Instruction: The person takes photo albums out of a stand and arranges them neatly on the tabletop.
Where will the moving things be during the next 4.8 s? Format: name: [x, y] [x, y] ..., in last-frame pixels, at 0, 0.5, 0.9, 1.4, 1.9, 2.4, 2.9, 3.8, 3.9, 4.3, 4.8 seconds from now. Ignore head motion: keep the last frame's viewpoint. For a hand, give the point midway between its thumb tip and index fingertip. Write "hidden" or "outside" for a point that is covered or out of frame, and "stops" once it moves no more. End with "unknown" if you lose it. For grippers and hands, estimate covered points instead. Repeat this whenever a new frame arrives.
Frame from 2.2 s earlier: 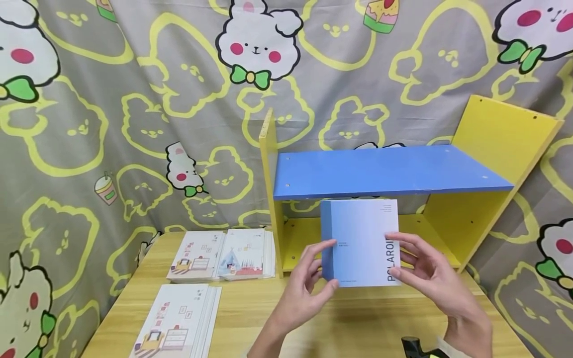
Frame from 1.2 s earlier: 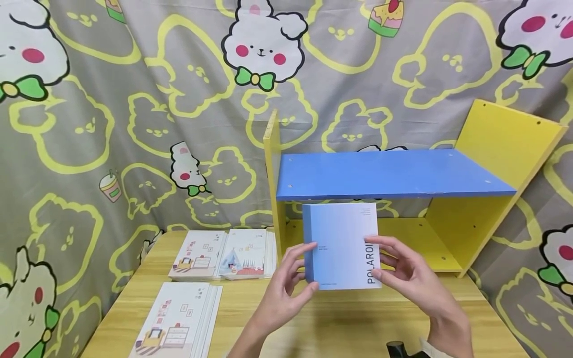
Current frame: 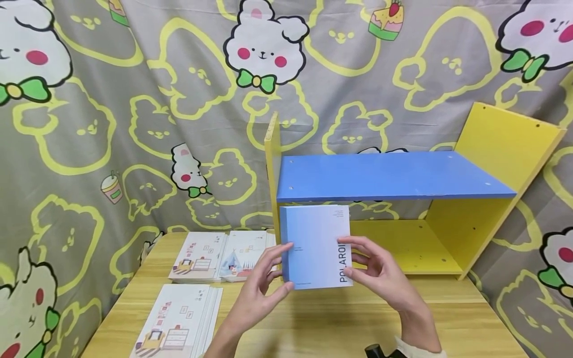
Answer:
blue Polaroid photo album: [317, 247] [308, 247] [303, 246] [295, 244] [285, 243] [274, 249] [265, 254] [256, 258] [255, 258] [252, 260] [245, 267]
left hand: [293, 266] [284, 266] [279, 265] [269, 263] [257, 260] [243, 264] [234, 268] [226, 273] [226, 272] [224, 272] [216, 278]
right hand: [344, 259] [335, 258] [329, 256] [322, 254] [311, 253] [298, 258] [289, 260] [280, 265] [280, 265] [275, 267] [268, 273]

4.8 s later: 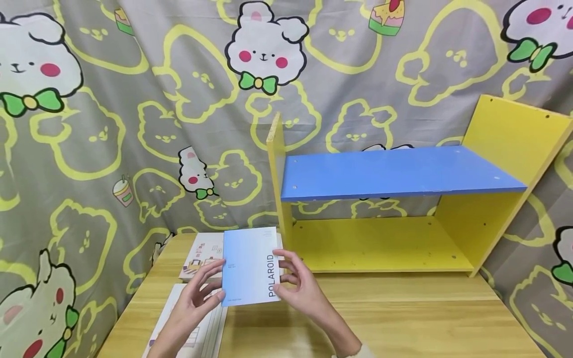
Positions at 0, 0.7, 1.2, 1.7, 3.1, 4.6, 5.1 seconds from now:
blue Polaroid photo album: [251, 266] [250, 272] [250, 275] [249, 278] [250, 292] [250, 302] [249, 306]
left hand: [223, 277] [224, 281] [224, 282] [223, 283] [226, 293] [227, 306] [228, 311]
right hand: [273, 271] [272, 273] [271, 276] [269, 278] [270, 290] [270, 300] [268, 303]

